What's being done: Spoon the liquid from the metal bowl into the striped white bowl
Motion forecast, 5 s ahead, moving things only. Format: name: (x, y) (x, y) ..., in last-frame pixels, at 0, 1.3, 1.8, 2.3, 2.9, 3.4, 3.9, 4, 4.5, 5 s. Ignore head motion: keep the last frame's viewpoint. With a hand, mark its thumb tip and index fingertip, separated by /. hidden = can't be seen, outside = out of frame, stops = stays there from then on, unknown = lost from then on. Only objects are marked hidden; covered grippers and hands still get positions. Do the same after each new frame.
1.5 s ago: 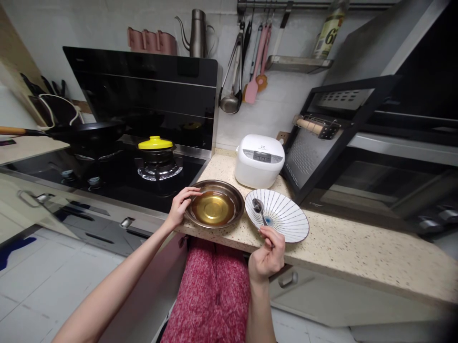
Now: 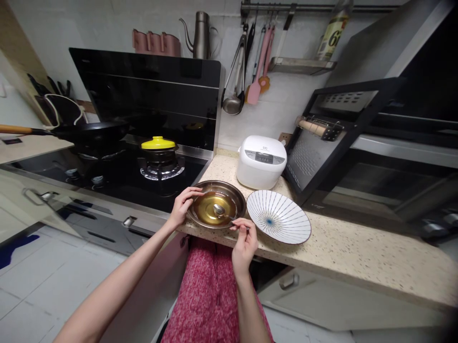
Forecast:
metal spoon: (226, 215) (259, 215) (264, 216) (255, 214) (231, 216) (228, 216) (231, 213) (234, 213) (248, 214) (266, 216)
right hand: (244, 224)/(235, 225) (278, 240)/(271, 237) (270, 242)/(263, 233) (272, 242)/(263, 238) (244, 228)/(236, 228) (242, 224)/(234, 224) (252, 227)/(244, 228) (254, 228)/(246, 229) (270, 237)/(262, 235) (273, 240)/(266, 234)

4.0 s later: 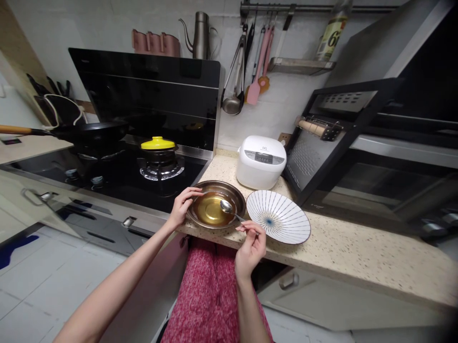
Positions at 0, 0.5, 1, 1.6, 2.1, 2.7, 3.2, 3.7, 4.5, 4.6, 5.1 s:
metal spoon: (234, 213) (248, 214) (265, 216) (266, 217) (241, 216) (228, 216) (227, 216) (235, 214) (261, 216) (262, 217) (266, 217)
right hand: (254, 228)/(246, 229) (270, 237)/(262, 235) (273, 240)/(266, 234) (271, 241)/(265, 233) (257, 236)/(248, 234) (240, 227)/(231, 227) (242, 226)/(233, 228) (255, 231)/(247, 231) (281, 237)/(274, 235) (281, 238)/(272, 234) (271, 238)/(262, 233)

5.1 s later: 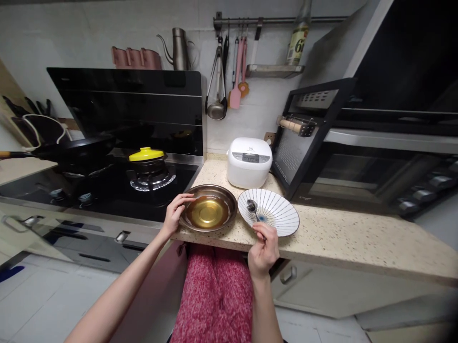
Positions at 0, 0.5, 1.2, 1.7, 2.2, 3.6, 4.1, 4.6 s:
metal spoon: (255, 213) (256, 214) (224, 214) (222, 218) (220, 217) (261, 214) (258, 213) (239, 215)
right hand: (261, 233)/(253, 229) (278, 233)/(268, 233) (237, 222)/(229, 224) (234, 223)/(226, 225) (235, 222)/(227, 224) (281, 228)/(272, 226) (261, 229)/(252, 223) (253, 234)/(245, 233)

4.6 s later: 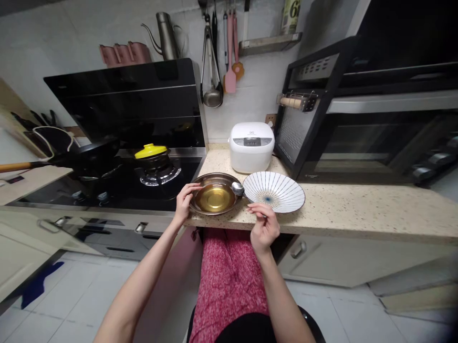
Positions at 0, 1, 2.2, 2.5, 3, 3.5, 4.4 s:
metal spoon: (245, 196) (228, 202) (238, 197) (247, 195) (260, 194) (258, 194) (235, 201)
right hand: (259, 212)/(251, 212) (237, 206)/(232, 205) (252, 206)/(245, 207) (264, 205)/(256, 206) (275, 205)/(268, 204) (262, 209)/(254, 207) (243, 208)/(238, 209)

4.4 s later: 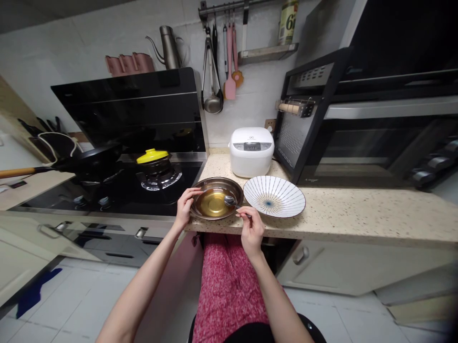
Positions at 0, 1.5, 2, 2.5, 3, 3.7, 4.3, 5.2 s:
metal spoon: (235, 206) (235, 204) (247, 200) (260, 200) (263, 198) (241, 202) (231, 206) (229, 205)
right hand: (244, 213)/(239, 214) (247, 212)/(240, 213) (264, 213)/(257, 213) (268, 211)/(265, 210) (265, 214)/(256, 210) (251, 214)/(245, 213) (238, 210)/(233, 211) (244, 215)/(238, 215)

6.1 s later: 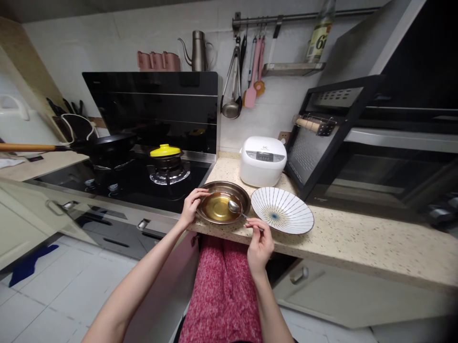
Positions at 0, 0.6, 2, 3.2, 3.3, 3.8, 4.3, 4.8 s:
metal spoon: (241, 213) (247, 211) (270, 208) (238, 214) (238, 214) (241, 211) (249, 210) (266, 212)
right hand: (257, 226)/(249, 226) (263, 223)/(255, 222) (277, 220)/(269, 216) (247, 218)/(241, 218) (247, 218)/(241, 218) (257, 220)/(250, 219) (268, 224)/(261, 224) (280, 228)/(274, 225)

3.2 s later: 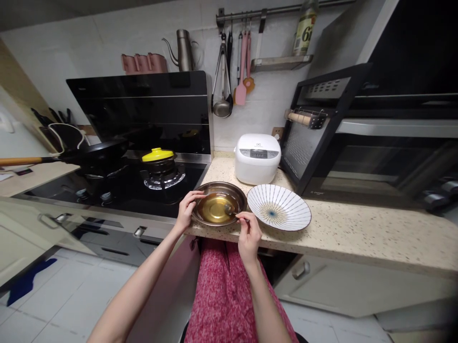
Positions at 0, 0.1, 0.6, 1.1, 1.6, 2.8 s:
metal spoon: (234, 214) (234, 214) (237, 211) (244, 210) (261, 210) (255, 210)
right hand: (243, 218)/(237, 219) (244, 218)/(237, 219) (253, 219)/(246, 219) (264, 223)/(258, 223) (277, 226)/(270, 223) (271, 228)/(265, 225)

